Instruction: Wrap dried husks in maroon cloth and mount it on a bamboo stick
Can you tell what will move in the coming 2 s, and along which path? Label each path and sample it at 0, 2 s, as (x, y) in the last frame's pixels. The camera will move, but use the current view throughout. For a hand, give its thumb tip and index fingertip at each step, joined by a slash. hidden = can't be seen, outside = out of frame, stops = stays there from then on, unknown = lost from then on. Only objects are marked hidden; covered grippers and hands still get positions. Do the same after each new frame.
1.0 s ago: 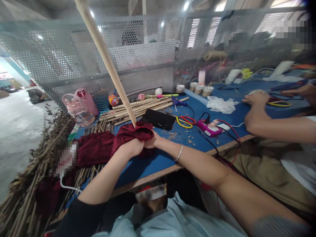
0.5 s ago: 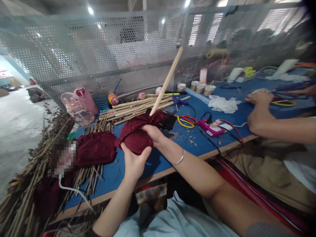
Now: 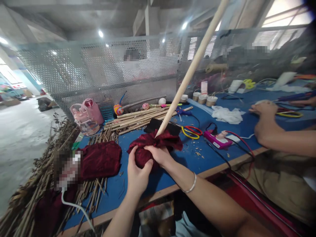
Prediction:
bamboo stick with maroon cloth bundle: (152, 142) (161, 146)
left hand: (149, 157)/(138, 145) (144, 139)/(141, 147)

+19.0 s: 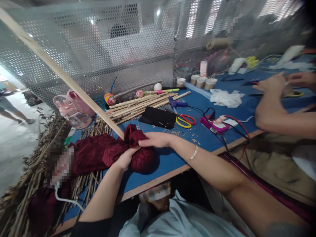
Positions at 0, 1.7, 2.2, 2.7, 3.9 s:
bamboo stick with maroon cloth bundle: (133, 141) (125, 141) (131, 141) (135, 131) (134, 132)
left hand: (143, 143)/(145, 142) (130, 139)/(133, 135) unknown
right hand: (135, 145)/(131, 145) (132, 161)/(128, 149) (132, 160)/(123, 152) (129, 147)/(129, 145) (121, 138)/(120, 137)

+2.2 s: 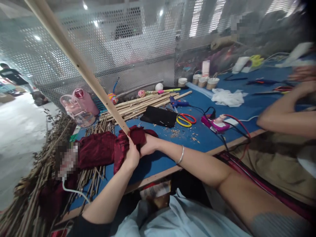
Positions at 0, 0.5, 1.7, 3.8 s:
bamboo stick with maroon cloth bundle: (132, 138) (136, 129) (135, 129) (144, 131)
right hand: (133, 156)/(125, 148) (130, 144)/(130, 142) (122, 134)/(121, 133) (136, 127)/(135, 129)

